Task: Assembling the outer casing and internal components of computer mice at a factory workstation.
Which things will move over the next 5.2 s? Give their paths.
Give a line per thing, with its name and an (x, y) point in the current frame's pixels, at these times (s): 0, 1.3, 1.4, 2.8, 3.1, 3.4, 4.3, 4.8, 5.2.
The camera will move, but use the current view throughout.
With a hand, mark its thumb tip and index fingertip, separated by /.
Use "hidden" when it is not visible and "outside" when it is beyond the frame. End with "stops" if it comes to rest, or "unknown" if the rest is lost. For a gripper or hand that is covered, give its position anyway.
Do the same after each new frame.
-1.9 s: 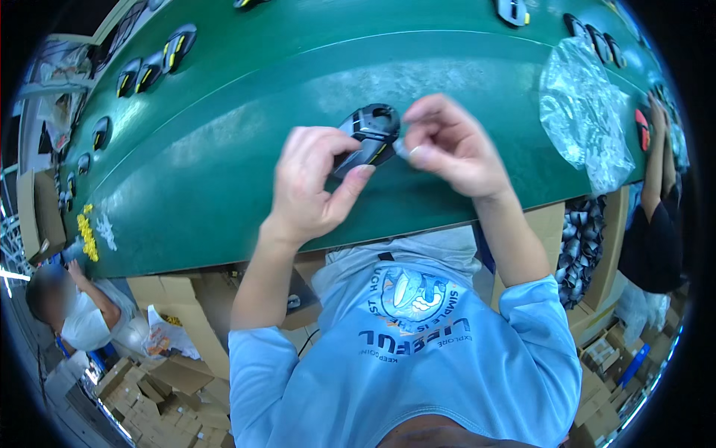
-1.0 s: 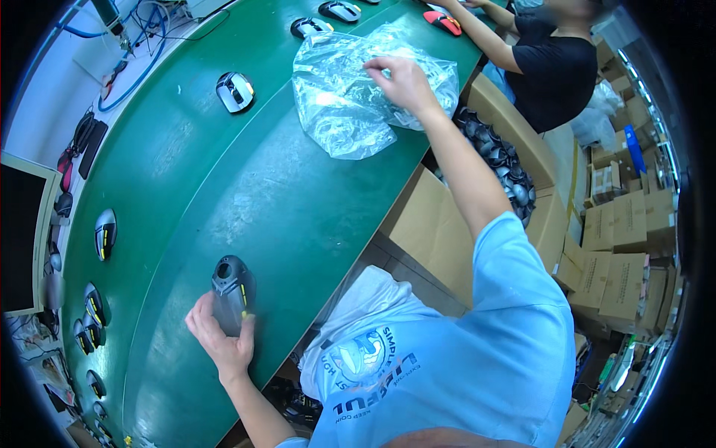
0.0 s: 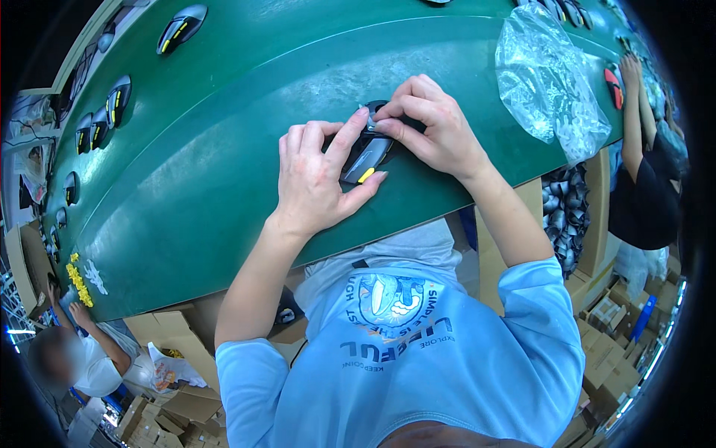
grey mouse body with yellow buttons: (364, 146) (300, 132) (299, 132) (354, 154) (355, 156) (354, 158) (354, 155) (348, 146) (384, 135)
curved silver-grey mouse cover: hidden (539, 201) (538, 199) (390, 117) (377, 144) (378, 148) (377, 144) (378, 139) (368, 139)
left hand: (378, 173)/(364, 109) (332, 158)/(331, 107) (333, 158)/(331, 106) (371, 191)/(333, 124) (357, 176)/(352, 125) (356, 176)/(349, 122) (354, 173)/(349, 120) (351, 136)/(330, 114) (399, 86)/(412, 140)
right hand: (382, 127)/(386, 118) (528, 198)/(538, 192) (529, 199)/(538, 194) (406, 107)/(389, 100) (389, 146)/(367, 123) (382, 166)/(360, 125) (378, 168)/(358, 125) (386, 164)/(368, 117) (376, 166)/(367, 124)

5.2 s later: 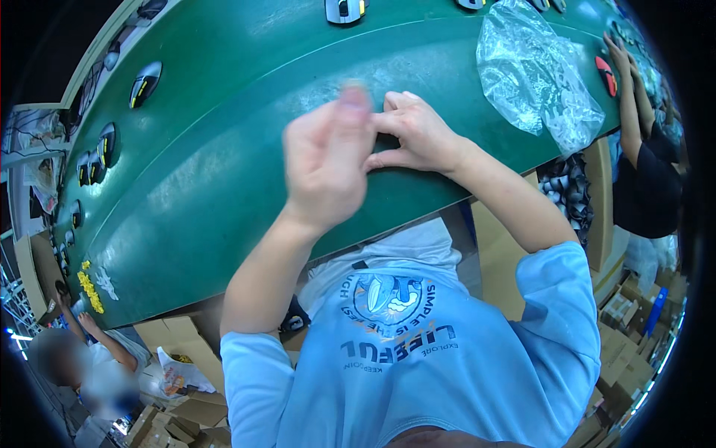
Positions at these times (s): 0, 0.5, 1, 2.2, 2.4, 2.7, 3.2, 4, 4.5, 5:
grey mouse body with yellow buttons: (375, 140) (349, 152) (331, 158) (181, 74) stops
grey mouse body with yellow buttons: (346, 9) (346, 9) (346, 9) (313, 129) (324, 154) (382, 147) (370, 153) (293, 115) (309, 136) (334, 145)
grey mouse body with yellow buttons: (470, 2) (470, 2) (470, 2) (470, 2) (470, 2) (470, 2) (470, 2) (470, 2) (470, 2) outside
curved silver-grey mouse cover: (358, 145) (349, 146) (341, 146) (182, 59) stops
curved silver-grey mouse cover: hidden hidden hidden hidden (567, 167) (425, 137) (391, 148) (280, 98) (307, 124) (347, 138)
left hand: (366, 91)/(388, 141) (279, 61)/(298, 126) (324, 177)/(317, 131) (292, 146)/(295, 102) (309, 168)/(310, 126) (375, 167)/(374, 113) (372, 172)/(372, 121) (329, 140)/(320, 92) (326, 117)/(316, 122) (300, 48)/(297, 133)
right hand: (366, 169)/(355, 130) (367, 163)/(353, 120) (364, 165)/(349, 124) (537, 176)/(540, 176) (567, 179)/(566, 176) (457, 154)/(458, 143) (398, 165)/(382, 123) (335, 142)/(331, 110) (362, 165)/(354, 125) (373, 170)/(367, 124)

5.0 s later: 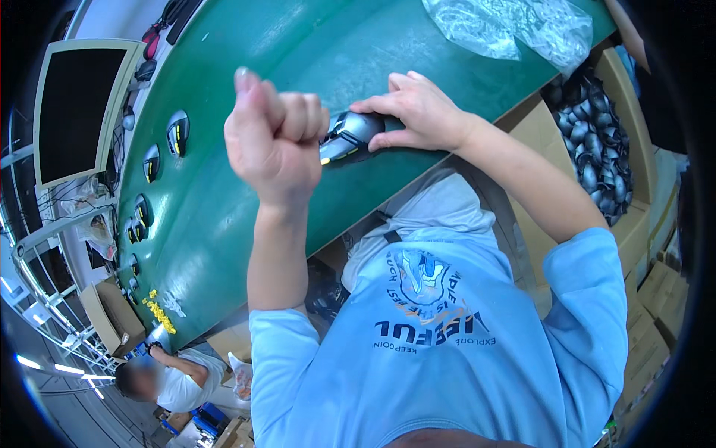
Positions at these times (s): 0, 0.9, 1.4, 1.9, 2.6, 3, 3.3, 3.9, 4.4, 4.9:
grey mouse body with yellow buttons: (347, 137) (204, 99) stops
grey mouse body with yellow buttons: outside outside (299, 98) (297, 142) (373, 131) (360, 134) (367, 132) (377, 130) (385, 129) (392, 130)
curved silver-grey mouse cover: (362, 127) (206, 85) stops
curved silver-grey mouse cover: hidden hidden hidden (563, 118) (537, 103) (403, 126) (413, 124) (418, 124) stops
left hand: (237, 80)/(265, 137) outside (294, 116)/(281, 77) (301, 153)/(288, 121) (380, 149)/(365, 101) (385, 151)/(360, 100) (387, 151)/(359, 99) (393, 151)/(366, 98) (397, 147)/(370, 96) (398, 148)/(373, 97)
right hand: (375, 147)/(356, 109) (378, 148)/(368, 120) (587, 96)/(588, 98) (568, 115)/(570, 117) (547, 107)/(541, 69) (395, 130)/(375, 100) (408, 136)/(376, 103) (409, 139)/(383, 100) (416, 143)/(387, 103) (417, 140)/(393, 101)

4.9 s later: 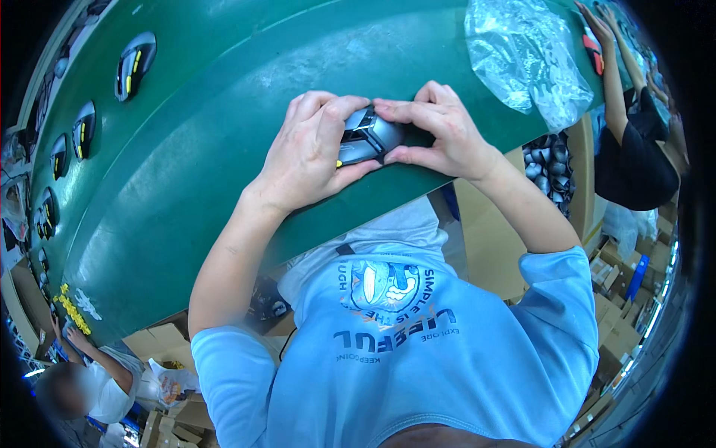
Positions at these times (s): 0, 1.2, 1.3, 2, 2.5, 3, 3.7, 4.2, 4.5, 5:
grey mouse body with yellow buttons: (360, 138) outside stops
grey mouse body with yellow buttons: outside outside outside (353, 112) (340, 112) (322, 121) (321, 130) (311, 119) (224, 83) (133, 37)
curved silver-grey mouse cover: (387, 131) outside stops
curved silver-grey mouse cover: hidden hidden hidden (530, 156) (449, 160) (360, 77) (350, 111) (336, 106) (232, 67) (143, 21)
left hand: (367, 162)/(365, 102) outside outside (307, 139)/(306, 82) (443, 194)/(443, 174) (333, 143)/(300, 81) (324, 142)/(317, 94) (232, 14)/(268, 96) (245, 88)/(213, 47) outside
right hand: (393, 159)/(380, 110) (417, 194)/(421, 176) (431, 197)/(436, 187) (529, 156)/(524, 156) (468, 178)/(485, 122) (362, 114)/(355, 46) (362, 136)/(346, 95) (356, 130)/(344, 83) (365, 133)/(360, 79) (484, 153)/(488, 152)

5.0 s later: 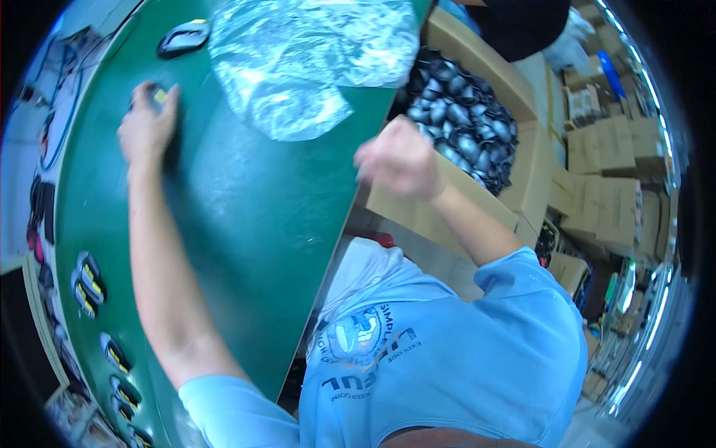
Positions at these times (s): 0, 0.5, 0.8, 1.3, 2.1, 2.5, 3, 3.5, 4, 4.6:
grey mouse body with yellow buttons: (154, 99) (208, 257) (240, 274) (244, 270) (245, 268) (241, 263) (118, 247) (91, 303) stops
grey mouse body with yellow buttons: (183, 39) (183, 39) (183, 39) (183, 39) (183, 39) (183, 39) (183, 39) (169, 65) (193, 240) (246, 268)
curved silver-grey mouse cover: hidden (424, 107) (410, 136) (261, 256) (257, 249) (255, 237) (113, 229) (86, 290) stops
left hand: (174, 87)/(150, 86) (204, 282)/(182, 247) (254, 276)/(218, 248) (277, 257)/(252, 237) (251, 250)/(215, 239) (111, 343)/(166, 352) (129, 239)/(106, 234) (223, 43)/(181, 46) (196, 246)/(165, 214) (269, 268)/(236, 246)
right hand: (363, 170)/(365, 166) (417, 109)/(419, 98) (427, 115)/(410, 102) (265, 226)/(242, 214) (285, 241)/(250, 221) (279, 235)/(246, 211) (276, 241)/(241, 215) (287, 226)/(268, 213) (404, 92)/(404, 87) (428, 119)/(427, 109)

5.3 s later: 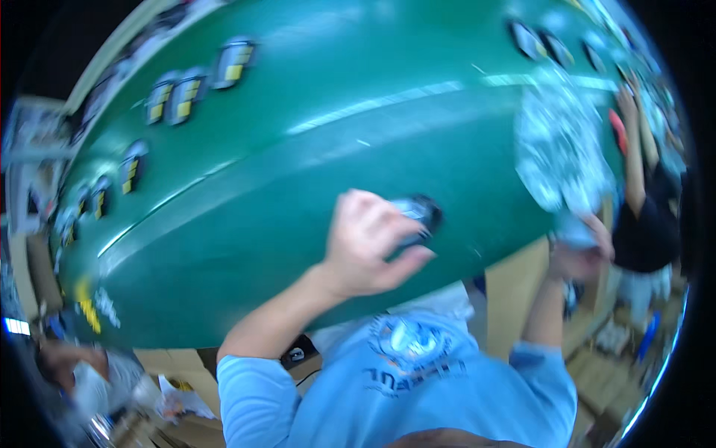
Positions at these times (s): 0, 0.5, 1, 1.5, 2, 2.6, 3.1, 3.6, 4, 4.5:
curved silver-grey mouse cover: (575, 232) (413, 229) (452, 243) (429, 210) (431, 211) (429, 208) (427, 206) (428, 206) (431, 206) (421, 204)
left hand: (421, 256)/(417, 225) (411, 257)/(401, 256) (428, 285)/(430, 253) (401, 237)/(403, 191) unknown
right hand: (579, 244)/(588, 233) (433, 262)/(440, 206) (446, 266)/(443, 214) (431, 236)/(426, 196) (431, 235)/(430, 197) (429, 230)/(433, 191) (427, 232)/(432, 194) (430, 228)/(423, 198) (429, 230)/(427, 185) (421, 229)/(418, 178)

